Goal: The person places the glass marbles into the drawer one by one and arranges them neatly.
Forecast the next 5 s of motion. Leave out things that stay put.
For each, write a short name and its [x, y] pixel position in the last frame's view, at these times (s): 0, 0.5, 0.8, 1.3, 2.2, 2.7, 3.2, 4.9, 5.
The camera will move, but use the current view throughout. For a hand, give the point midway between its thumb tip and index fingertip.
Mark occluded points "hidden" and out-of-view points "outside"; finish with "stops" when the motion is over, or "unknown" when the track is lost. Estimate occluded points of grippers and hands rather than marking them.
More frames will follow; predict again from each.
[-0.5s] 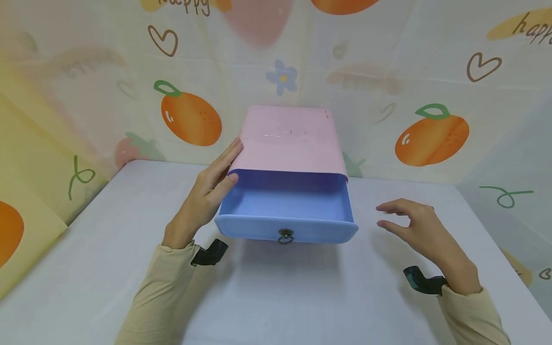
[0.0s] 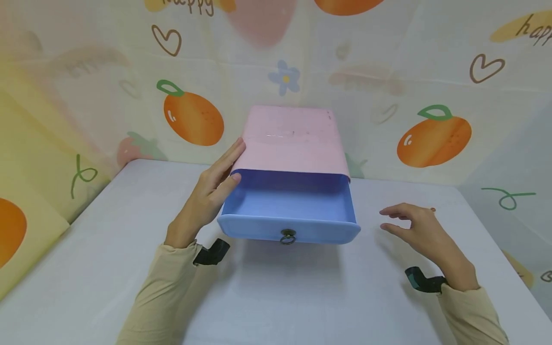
small amber glass marble: [397, 228] [397, 228] [397, 228] [397, 228] [397, 230] [396, 232] [395, 230] [386, 220] [385, 220]
right hand: [377, 220] [380, 223] [382, 224] [385, 228] [387, 235] [387, 236] [384, 234] [375, 223] [375, 222]

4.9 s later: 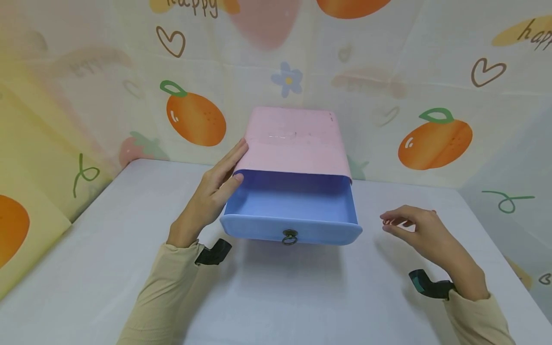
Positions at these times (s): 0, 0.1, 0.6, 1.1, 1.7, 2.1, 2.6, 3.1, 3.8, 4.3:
small amber glass marble: [387, 222] [387, 221] [385, 219] [384, 219] [381, 218] [374, 210] [364, 197] [348, 191] [322, 190] [312, 195]
right hand: [376, 224] [376, 223] [374, 222] [376, 222] [372, 222] [366, 215] [356, 202] [340, 197] [316, 196] [307, 200]

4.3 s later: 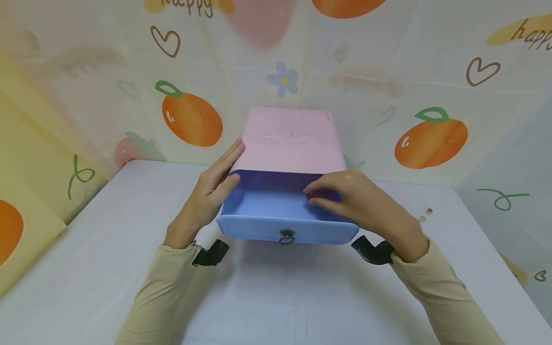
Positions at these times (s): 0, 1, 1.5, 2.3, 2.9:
right hand: [304, 200] [302, 205] [306, 203] [335, 197] [353, 203]

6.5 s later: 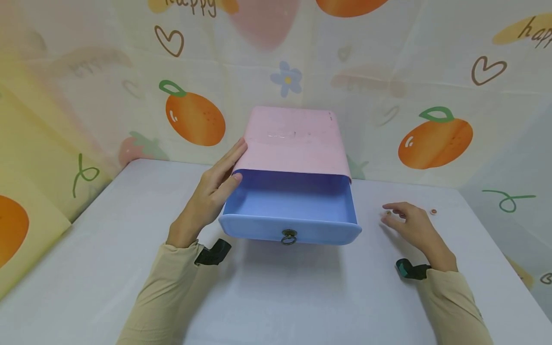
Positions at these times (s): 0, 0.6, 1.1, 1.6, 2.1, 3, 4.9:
small pale glass marble: [388, 213] [388, 213] [388, 218] [387, 221] [385, 223] [382, 214] [375, 205]
right hand: [376, 213] [377, 217] [377, 220] [377, 223] [375, 224] [373, 216] [366, 206]

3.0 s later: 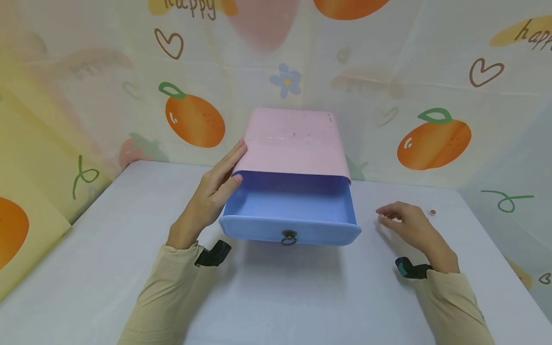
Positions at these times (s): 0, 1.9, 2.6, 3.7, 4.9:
small pale glass marble: [381, 215] [375, 206] [372, 204] [369, 203] [361, 197]
right hand: [372, 217] [365, 207] [364, 207] [362, 205] [353, 201]

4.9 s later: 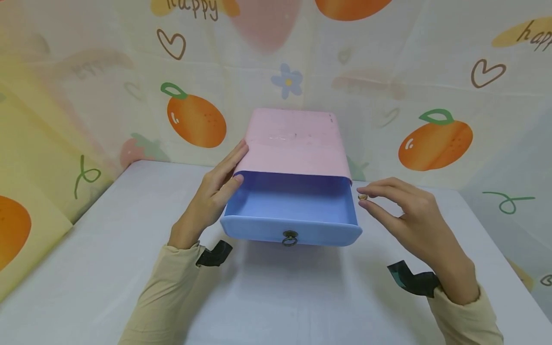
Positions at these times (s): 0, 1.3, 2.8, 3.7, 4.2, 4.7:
small pale glass marble: [362, 197] [324, 191] [309, 201] hidden hidden hidden
right hand: [354, 201] [319, 195] [307, 204] [323, 198] [340, 199] [351, 201]

